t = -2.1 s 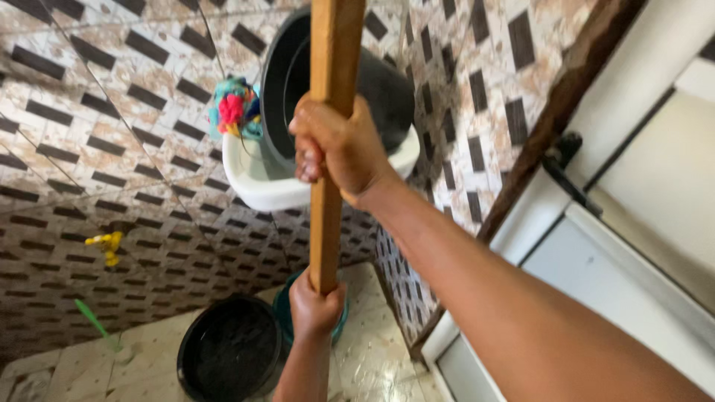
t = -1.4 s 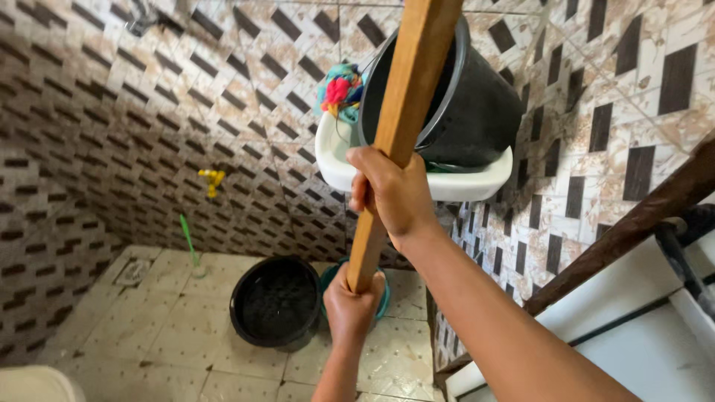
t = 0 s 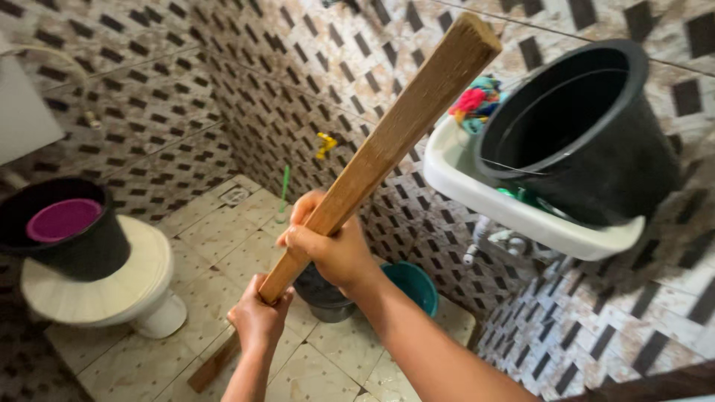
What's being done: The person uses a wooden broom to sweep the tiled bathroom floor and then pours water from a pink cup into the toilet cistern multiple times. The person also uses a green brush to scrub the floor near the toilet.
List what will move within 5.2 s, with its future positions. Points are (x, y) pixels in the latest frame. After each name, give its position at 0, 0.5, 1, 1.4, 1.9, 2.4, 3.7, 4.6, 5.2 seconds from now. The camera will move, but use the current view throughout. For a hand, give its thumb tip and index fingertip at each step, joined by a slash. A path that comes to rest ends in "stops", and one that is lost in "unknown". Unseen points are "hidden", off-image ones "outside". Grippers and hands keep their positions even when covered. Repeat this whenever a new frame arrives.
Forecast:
long wooden-handled broom: (304, 246) (194, 249) (65, 271) (61, 244) (58, 237) (30, 254) outside outside outside
left hand: (292, 290)/(275, 285) (226, 305)/(208, 318) (113, 328)/(100, 335) (112, 307)/(98, 308) (109, 297)/(106, 311) (93, 317)/(89, 321) outside outside outside
right hand: (285, 229)/(296, 220) (98, 156)/(139, 176) outside outside outside outside outside unknown

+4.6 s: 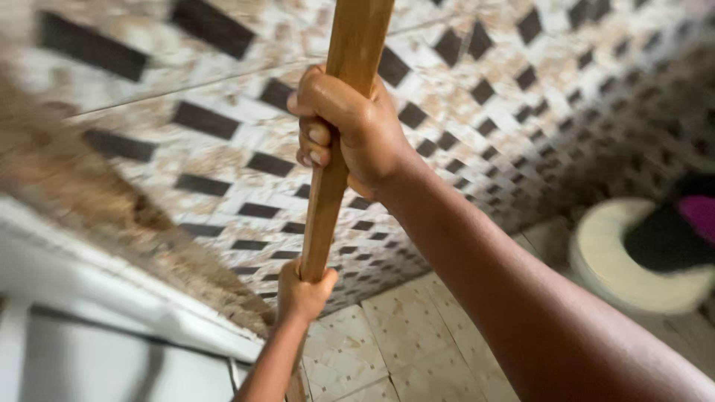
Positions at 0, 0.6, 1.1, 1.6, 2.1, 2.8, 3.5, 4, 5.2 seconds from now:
long wooden-handled broom: (325, 201) (241, 190) (243, 206) (301, 204) (402, 185) (508, 220) outside outside outside
left hand: (331, 271)/(322, 283) (274, 250)/(269, 262) (269, 280)/(262, 293) (304, 276)/(296, 290) (387, 248)/(383, 236) (441, 271)/(426, 275) (685, 359)/(671, 347) outside outside
right hand: (300, 100)/(328, 117) (153, 57)/(169, 75) (178, 52)/(192, 75) (266, 65)/(294, 88) (417, 71)/(446, 79) (569, 114)/(569, 129) outside outside outside

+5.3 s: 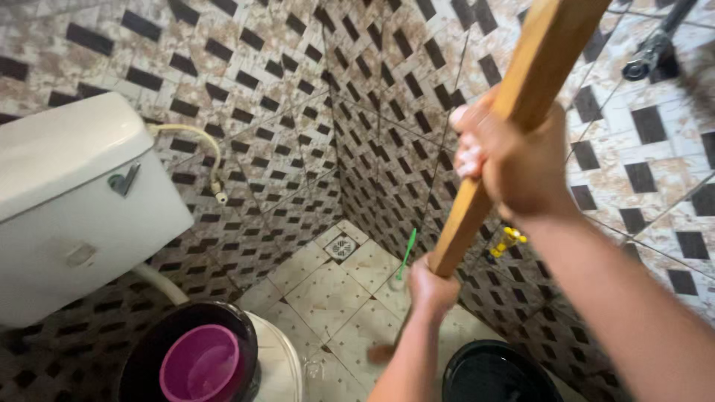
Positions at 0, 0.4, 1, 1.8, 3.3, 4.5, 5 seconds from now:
long wooden-handled broom: (465, 218) (448, 196) (393, 174) (343, 145) (345, 136) (329, 155) (312, 152)
left hand: (449, 267)/(442, 250) (430, 251)/(421, 238) (379, 230)/(369, 215) (339, 195)/(331, 186) (348, 180)/(337, 180) (335, 185)/(325, 189) (322, 188)/(312, 188)
right hand: (460, 115)/(474, 129) (452, 98)/(462, 102) (396, 80)/(407, 82) (335, 70)/(350, 80) (342, 62)/(349, 74) (320, 86)/(327, 97) (294, 88)/(304, 97)

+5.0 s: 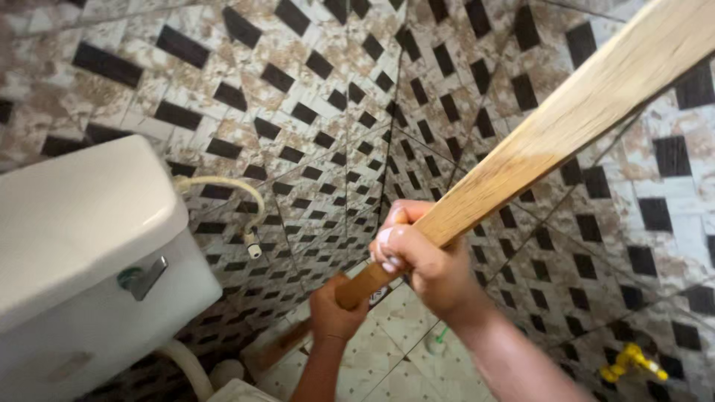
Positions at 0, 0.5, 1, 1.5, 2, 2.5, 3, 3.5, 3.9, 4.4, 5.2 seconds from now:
long wooden-handled broom: (378, 274) (395, 318) outside hidden hidden hidden outside outside outside outside outside
left hand: (372, 289)/(358, 288) (389, 343)/(378, 336) outside outside outside outside outside outside outside outside/(42, 393) (18, 392)/(9, 375)
right hand: (388, 226)/(403, 247) (390, 264)/(408, 276) outside unknown

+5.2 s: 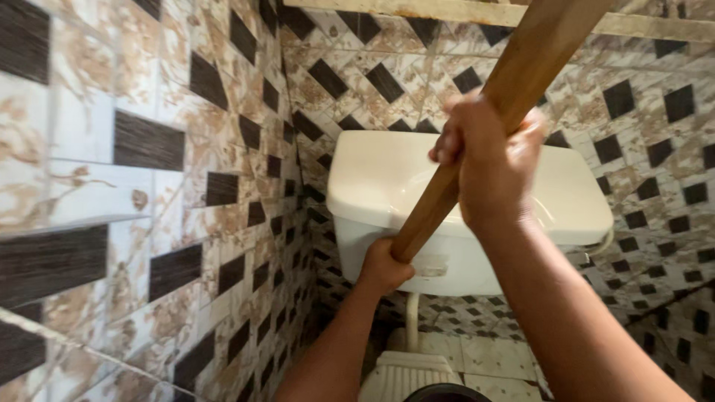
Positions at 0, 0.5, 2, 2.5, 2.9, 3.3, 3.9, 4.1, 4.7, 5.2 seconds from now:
long wooden-handled broom: (436, 203) (444, 218) (341, 226) (272, 261) (263, 284) (262, 293) (260, 251) (261, 243) (297, 233) (284, 240)
pink plastic cup: outside outside outside outside outside outside (456, 379) (423, 315) (496, 328) outside
left hand: (409, 267)/(407, 252) (419, 289)/(417, 276) (361, 277)/(352, 267) (322, 282)/(303, 280) (307, 299)/(297, 299) (309, 306)/(298, 306) (307, 306)/(293, 302) (306, 309)/(289, 299) (336, 289)/(320, 281) (332, 291)/(317, 292)
right hand: (459, 105)/(457, 127) (478, 119)/(470, 139) (464, 354)/(458, 354) outside outside outside/(455, 401) (470, 338)/(477, 312) (388, 301)/(409, 262) (477, 313)/(494, 291) (481, 397)/(483, 383)

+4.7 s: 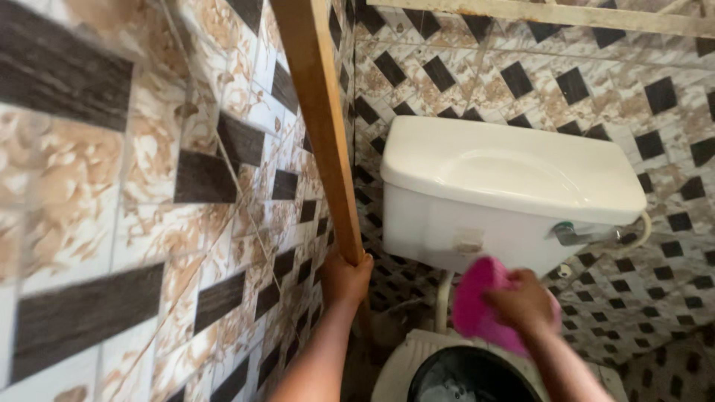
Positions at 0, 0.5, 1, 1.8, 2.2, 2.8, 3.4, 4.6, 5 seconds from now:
long wooden-handled broom: (342, 207) (330, 212) (362, 206) (451, 205) (465, 214) (475, 220) (490, 226) (482, 218) (448, 211)
pink plastic cup: (500, 306) (449, 388) (460, 401) hidden hidden hidden hidden hidden hidden
left hand: (369, 257)/(356, 249) (364, 260)/(350, 260) (383, 252)/(376, 234) (430, 253)/(427, 237) (440, 254)/(435, 234) (452, 261)/(449, 245) (465, 268)/(462, 251) (454, 259)/(455, 245) (430, 257)/(427, 241)
right hand: (487, 298)/(504, 283) (481, 376)/(484, 365) (378, 255)/(395, 218) (465, 117)/(472, 129) (491, 134)/(494, 142) (502, 148)/(508, 158) (527, 156)/(524, 165) (514, 148)/(512, 157) (466, 132)/(473, 142)

